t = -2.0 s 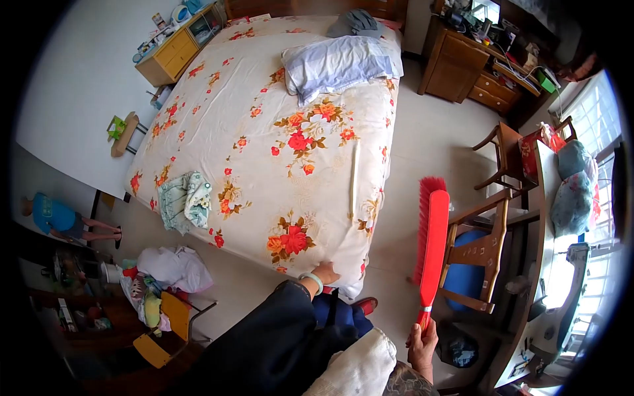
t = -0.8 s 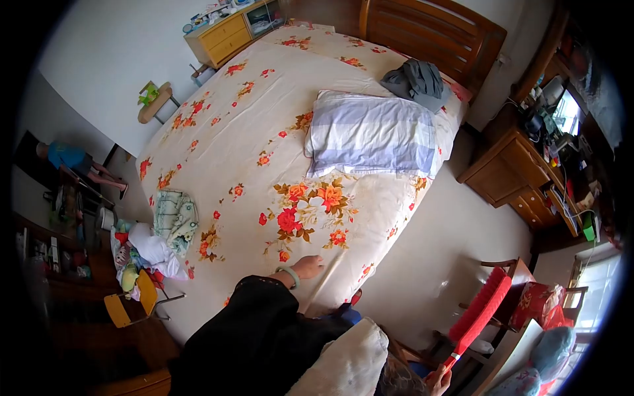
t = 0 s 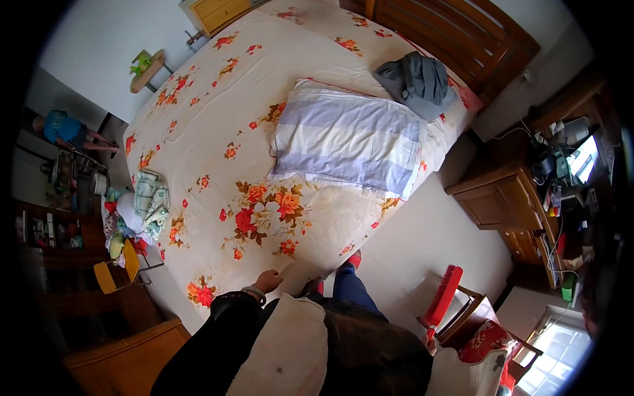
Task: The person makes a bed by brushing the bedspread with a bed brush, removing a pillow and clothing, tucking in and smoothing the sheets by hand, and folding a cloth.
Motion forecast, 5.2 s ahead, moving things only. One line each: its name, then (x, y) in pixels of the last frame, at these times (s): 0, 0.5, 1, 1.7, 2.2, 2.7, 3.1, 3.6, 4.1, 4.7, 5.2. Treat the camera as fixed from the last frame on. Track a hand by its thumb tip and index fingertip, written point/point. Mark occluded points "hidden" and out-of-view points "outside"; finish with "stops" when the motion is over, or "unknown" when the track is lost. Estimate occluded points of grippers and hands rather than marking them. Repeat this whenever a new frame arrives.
red bed brush: (442, 302) (465, 240) (477, 135) (447, 102) (359, 104) (350, 184) (345, 205) (355, 223) (388, 201) (383, 223) (393, 221)
lavender and white striped pillow: (349, 139) (349, 139) (352, 136) (361, 157) (357, 344) outside outside (336, 395) (344, 388) stops
left hand: (283, 277)/(278, 273) (331, 233)/(327, 237) (343, 157)/(345, 166) (355, 164)/(350, 163) (389, 353)/(369, 353) outside outside (356, 388)/(349, 393) (378, 351)/(377, 347) (413, 211)/(408, 211) (422, 218)/(418, 220)
right hand: (425, 335)/(421, 341) (449, 283)/(448, 288) (489, 172)/(489, 174) (461, 134)/(462, 139) (398, 121)/(398, 123) (394, 188)/(398, 188) (396, 212)/(402, 207) (410, 232)/(412, 226) (435, 230)/(436, 227) (429, 160)/(424, 152) (432, 80)/(446, 83)

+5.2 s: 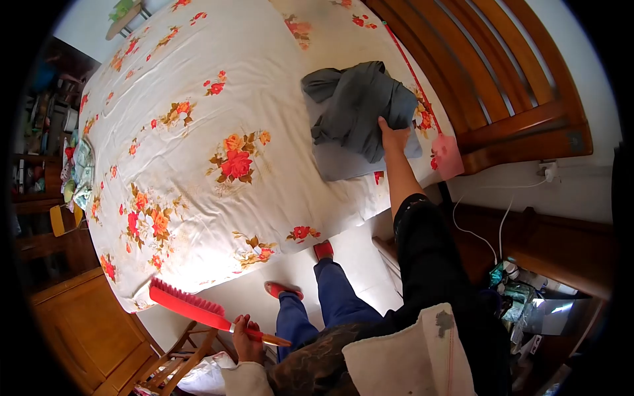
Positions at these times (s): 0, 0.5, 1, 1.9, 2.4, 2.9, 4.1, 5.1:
red bed brush: (200, 311) (206, 297) (213, 293) (213, 319) (215, 375) outside outside (153, 235)
dark grey garment: (359, 107) (327, 156) (381, 116) (297, 130) (164, 311) outside (188, 375) (188, 375)
small grey cushion: (352, 161) (352, 161) (352, 161) (288, 165) (179, 319) outside (207, 391) (207, 391)
left hand: (240, 319)/(238, 316) (251, 311)/(248, 310) (254, 310)/(253, 309) (253, 330)/(253, 327) (241, 381)/(246, 380) (274, 395)/(279, 395) outside (182, 308)/(171, 305)
right hand: (380, 119)/(407, 129) (359, 192)/(351, 174) (414, 126)/(421, 124) (345, 127)/(336, 124) (175, 296)/(172, 292) outside (219, 381)/(218, 376) (179, 268)/(185, 268)

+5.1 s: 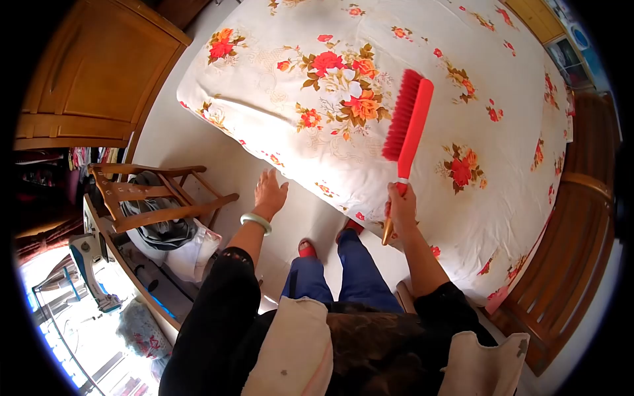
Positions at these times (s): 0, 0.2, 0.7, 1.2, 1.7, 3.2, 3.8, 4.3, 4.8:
red bed brush: (408, 134) (392, 104) (243, 149) (323, 55) (306, 68) (324, 79) (377, 51) stops
floral bed sheet: (396, 109) (396, 109) (396, 109) (396, 109) (396, 109) (370, 83) (358, 126) (361, 154) (384, 171)
left hand: (285, 185)/(273, 167) (297, 156)/(291, 132) (273, 218)/(266, 212) (281, 232)/(281, 235) (295, 226)/(301, 226) (264, 183)/(272, 181) (265, 191)/(263, 193) (263, 212)/(252, 195) (253, 185)/(255, 186)
right hand: (390, 185)/(392, 191) (383, 148)/(387, 155) (275, 174)/(275, 169) (327, 98)/(330, 96) (318, 112)/(320, 110) (336, 126)/(343, 119) (385, 84)/(390, 75) (386, 240)/(376, 248) (396, 240)/(394, 231)

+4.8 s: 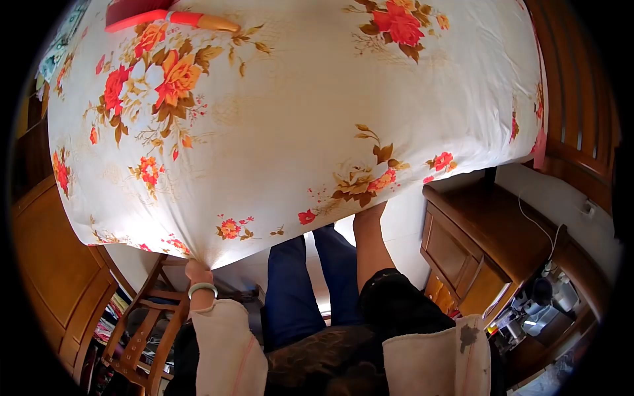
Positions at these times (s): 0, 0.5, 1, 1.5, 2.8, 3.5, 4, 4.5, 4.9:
red bed brush: (154, 15) (154, 15) (154, 15) (154, 15) (154, 15) (154, 15) (124, 22) (130, 35) (546, 199)
floral bed sheet: (297, 109) (293, 118) (272, 7) (263, 19) (158, 120) (182, 96) (292, 44) stops
left hand: (189, 254)/(194, 250) (188, 255)/(193, 251) (185, 259)/(192, 256) (184, 260)/(199, 261) (103, 228)/(97, 236) (112, 234)/(116, 234) (110, 183)/(87, 157) (135, 190)/(106, 149) (156, 159)/(140, 123)
right hand: (383, 181)/(372, 169) (425, 206)/(408, 192) (401, 223)/(400, 209) (399, 217)/(396, 209) (243, 219)/(250, 218) (116, 189)/(116, 187) (149, 47)/(162, 35) (149, 61)/(163, 63) (524, 211)/(517, 217)

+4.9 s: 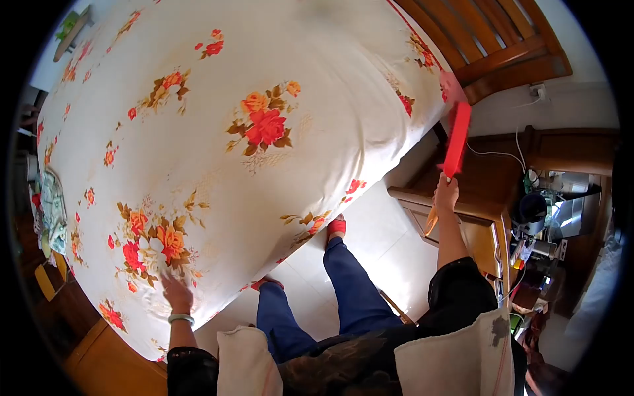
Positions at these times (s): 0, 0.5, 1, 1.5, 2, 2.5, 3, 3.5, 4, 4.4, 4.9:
red bed brush: (456, 148) (292, 176) (433, 120) (274, 96) (288, 71) (296, 75) stops
pink fly swatter with red handle: (436, 59) (436, 59) (436, 59) (436, 59) (426, 38) (435, 56) (535, 56) (537, 91) (577, 144) (589, 184) (596, 193)
left hand: (185, 284)/(164, 269) (286, 238)/(247, 213) (286, 243)/(245, 212) (280, 134)/(275, 129) (301, 146)/(274, 135) (375, 121)/(362, 103) (357, 119)/(352, 104) (489, 99)/(480, 93) (535, 131)/(536, 127) (525, 142)/(523, 141) (553, 155)/(548, 156)
right hand: (442, 173)/(442, 179) (316, 198)/(313, 188) (422, 174)/(423, 171) (321, 151)/(315, 133) (430, 61)/(434, 54) (436, 70)/(436, 71) (529, 81)/(527, 78) (533, 100)/(530, 101) (557, 128)/(549, 122) (579, 190)/(575, 192) (574, 194)/(572, 193)

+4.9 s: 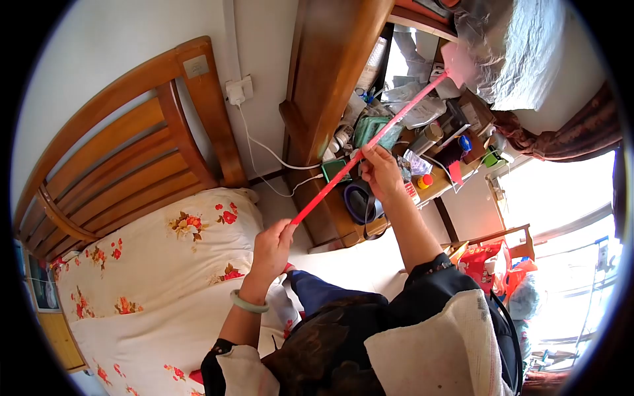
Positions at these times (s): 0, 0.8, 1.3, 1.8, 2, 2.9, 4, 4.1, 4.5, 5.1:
red bed brush: (196, 376) (196, 376) (216, 375) (215, 379) (215, 379) (215, 379) (218, 358) stops
pink fly swatter with red handle: (381, 134) (418, 111) (352, 179) (352, 179) hidden hidden hidden hidden hidden hidden
floral bed sheet: (158, 312) (158, 312) (158, 312) (158, 312) (158, 312) (158, 312) (158, 312) (158, 312) (129, 333) (122, 320)
left hand: (291, 226)/(292, 224) (251, 329)/(251, 327) (237, 371)/(238, 381) outside/(123, 393) unknown
right hand: (367, 146)/(364, 152) (396, 131)/(403, 132) (284, 200)/(281, 198) (75, 321)/(68, 319) unknown

